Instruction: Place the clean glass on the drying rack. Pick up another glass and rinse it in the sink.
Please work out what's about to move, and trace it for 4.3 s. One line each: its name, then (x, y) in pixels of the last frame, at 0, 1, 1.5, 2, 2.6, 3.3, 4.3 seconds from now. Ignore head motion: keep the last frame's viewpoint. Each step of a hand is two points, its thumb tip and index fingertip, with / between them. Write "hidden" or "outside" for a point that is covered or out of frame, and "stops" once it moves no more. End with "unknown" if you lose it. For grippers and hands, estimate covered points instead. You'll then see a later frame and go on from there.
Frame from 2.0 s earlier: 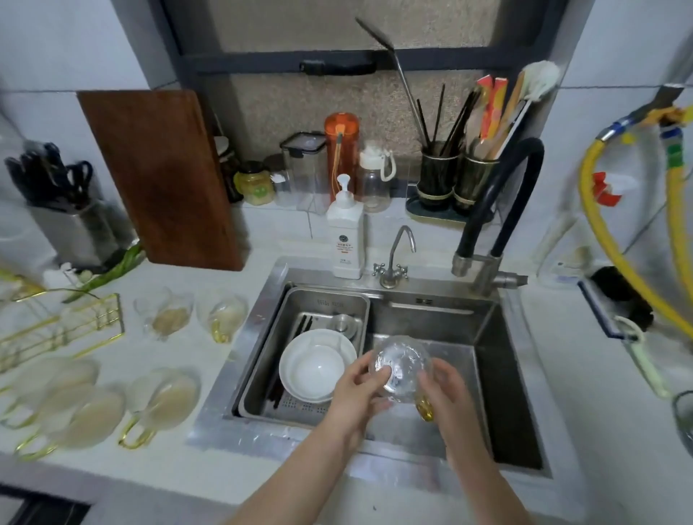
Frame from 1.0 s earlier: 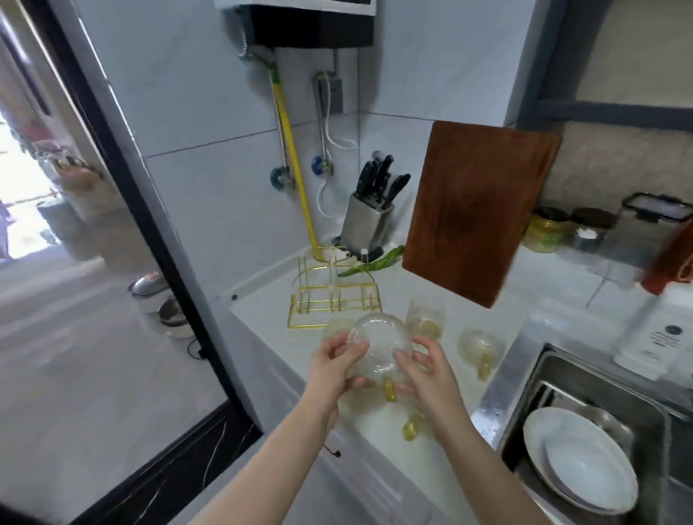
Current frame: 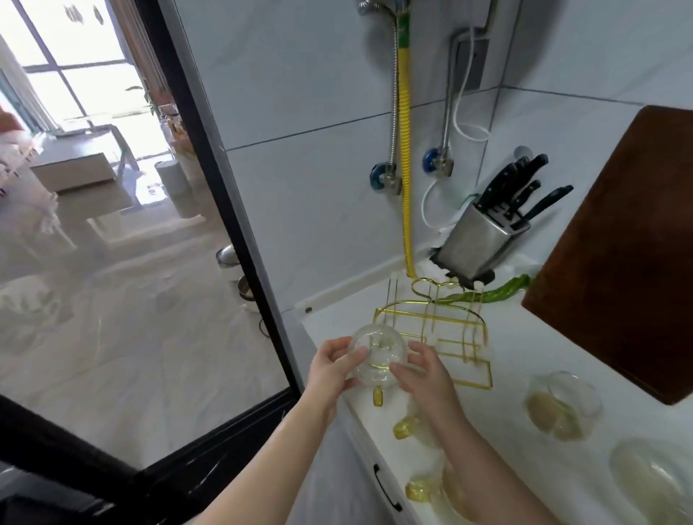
textured glass cup with gold handle: (426, 422) (426, 422) (426, 422) (436, 401) (518, 431) outside hidden
left hand: (367, 349)/(355, 341) (357, 351)/(349, 343) (403, 388)/(408, 377) (420, 388)/(424, 380) (493, 406)/(503, 395) unknown
right hand: (389, 364)/(402, 345) (381, 364)/(404, 350) (428, 416)/(465, 391) (418, 409)/(463, 384) (489, 441)/(556, 422) unknown

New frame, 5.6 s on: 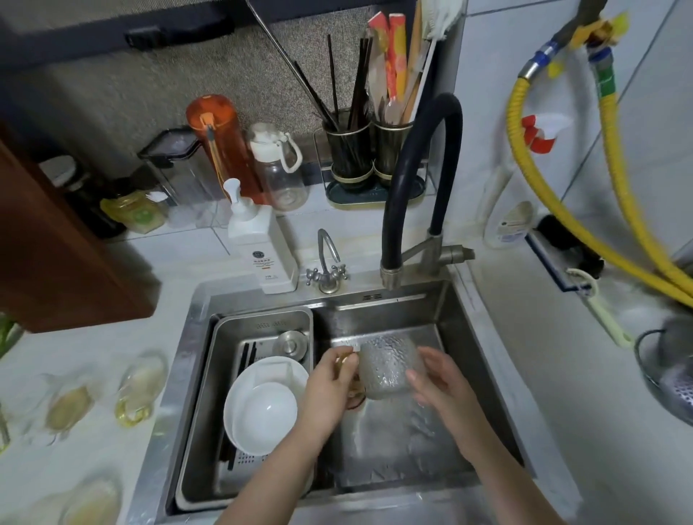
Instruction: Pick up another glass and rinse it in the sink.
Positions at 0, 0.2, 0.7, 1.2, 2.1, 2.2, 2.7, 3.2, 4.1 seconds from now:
textured glass cup with gold handle: (389, 366) (397, 356) (398, 321) (400, 310) (394, 317) (393, 319) (390, 343) (372, 328) (397, 325)
left hand: (354, 355)/(358, 352) (364, 346)/(366, 354) (367, 331)/(367, 329) (369, 322)/(370, 319) (365, 331)/(366, 326) (363, 331)/(364, 328) (360, 346)/(359, 347) (346, 329)/(342, 329) (370, 329)/(367, 327)
right hand: (402, 375)/(407, 354) (406, 370)/(416, 335) (452, 268)/(464, 272) (469, 259)/(463, 264) (468, 258)/(463, 262) (459, 262)/(458, 268) (387, 362)/(399, 318) (367, 344)/(378, 306) (397, 339)/(402, 310)

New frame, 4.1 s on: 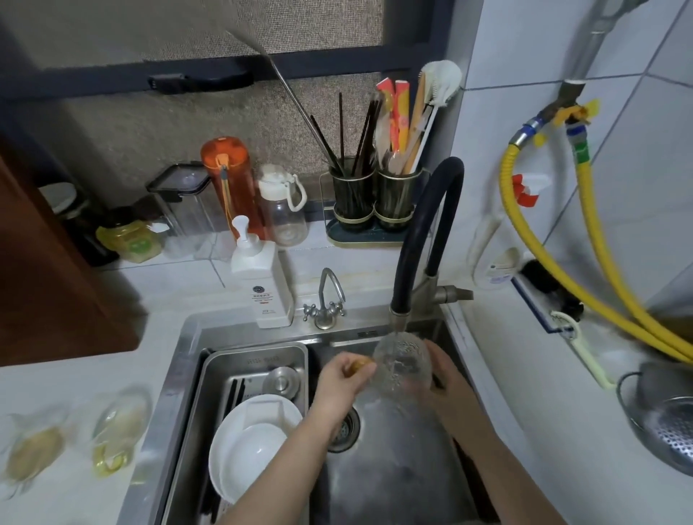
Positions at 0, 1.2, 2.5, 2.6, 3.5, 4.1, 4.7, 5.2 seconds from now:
textured glass cup with gold handle: (401, 366) (365, 373) (377, 348) (379, 347) (385, 353) stops
left hand: (372, 369)/(370, 367) (356, 350)/(367, 353) (379, 324)/(366, 318) (383, 326)/(368, 317) (370, 322)/(375, 338) (367, 321)/(380, 339) (373, 330)/(367, 322) (373, 330)/(370, 325)
right hand: (402, 380)/(407, 352) (373, 373)/(375, 364) (380, 350)/(367, 349) (380, 347)/(371, 351) (367, 359)/(365, 381) (368, 355)/(361, 356) (381, 336)/(374, 346) (372, 359)/(367, 376)

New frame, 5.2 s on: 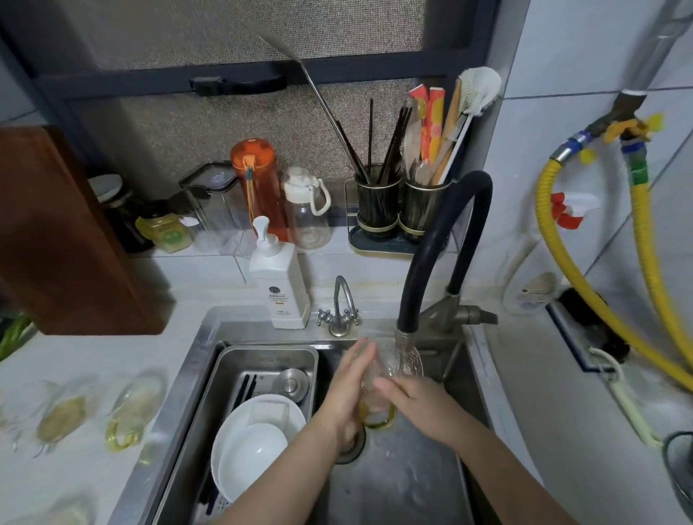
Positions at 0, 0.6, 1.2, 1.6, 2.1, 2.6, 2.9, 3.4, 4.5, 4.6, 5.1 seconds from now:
textured glass cup with gold handle: (389, 376) (383, 375) (373, 379) (396, 378) (406, 391) (369, 363) (387, 377) (390, 368) (380, 400) (387, 382) (394, 391)
left hand: (380, 346)/(379, 340) (375, 349)/(384, 358) (379, 350)/(369, 344) (416, 362)/(388, 330) (415, 376)/(410, 346) (370, 336)/(360, 321) (387, 344)/(375, 328) (355, 348)/(367, 359) (349, 391)/(349, 392) (353, 375)/(353, 376) (381, 353)/(362, 366)
right hand: (374, 376)/(367, 394) (359, 390)/(349, 367) (378, 396)/(384, 387) (388, 401)/(402, 349) (393, 424)/(409, 362) (369, 367)/(379, 334) (390, 353)/(400, 330) (375, 392)/(396, 341) (372, 415)/(387, 375) (379, 392)/(396, 357) (408, 370)/(402, 374)

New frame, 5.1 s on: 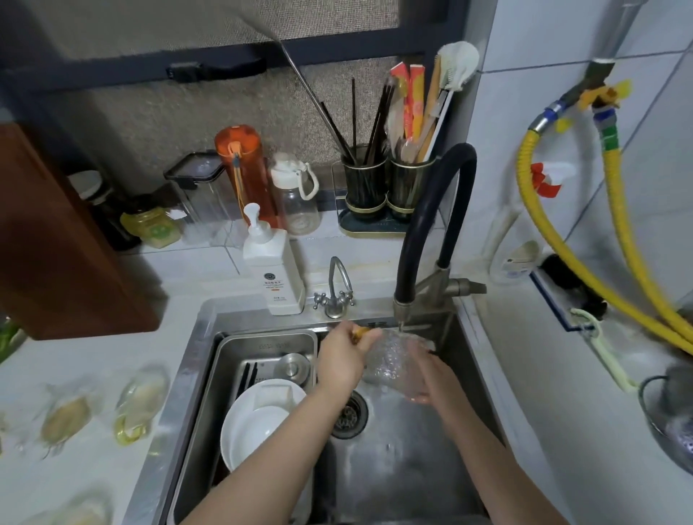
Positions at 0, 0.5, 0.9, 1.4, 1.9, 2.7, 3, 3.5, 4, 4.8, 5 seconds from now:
textured glass cup with gold handle: (394, 360) (411, 367) (407, 358) (397, 343) (399, 360) (368, 404) (369, 416) (374, 412) (394, 445) (151, 472) outside
left hand: (379, 327)/(363, 340) (414, 334)/(403, 346) (390, 336)/(383, 348) (371, 350)/(372, 351) (358, 360)/(365, 358) (343, 394)/(349, 375) (348, 408)/(354, 390) (343, 383)/(369, 397) (366, 427)/(386, 428) (88, 508)/(107, 479) outside
right hand: (406, 339)/(401, 345) (432, 362)/(431, 358) (457, 318)/(460, 302) (457, 300)/(464, 283) (409, 384)/(406, 342) (371, 430)/(394, 399) (375, 437)/(401, 401) (385, 432)/(401, 399) (414, 455)/(417, 455) (139, 495)/(162, 448) outside

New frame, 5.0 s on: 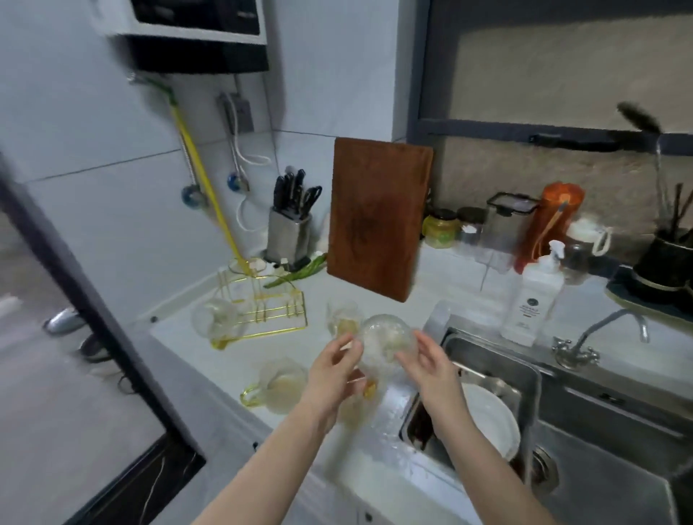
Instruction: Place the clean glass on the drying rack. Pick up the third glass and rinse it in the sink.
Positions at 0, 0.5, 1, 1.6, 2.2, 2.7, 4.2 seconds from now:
textured glass cup with gold handle: (384, 344) (237, 328) (238, 308) (251, 312) stops
textured glass cup with gold handle: (283, 386) (283, 386) (283, 386) (283, 386) (283, 386) (283, 386) (431, 405)
left hand: (364, 344)/(360, 336) (204, 331)/(207, 321) (211, 308)/(212, 304) (228, 311)/(227, 311) (235, 331)/(235, 326) (253, 376)/(257, 368) (404, 404)/(401, 386)
right hand: (394, 354)/(401, 332) (233, 327)/(250, 309) (233, 297)/(243, 287) (252, 304)/(253, 304) (261, 317)/(268, 314) (278, 363)/(285, 348) (409, 422)/(451, 392)

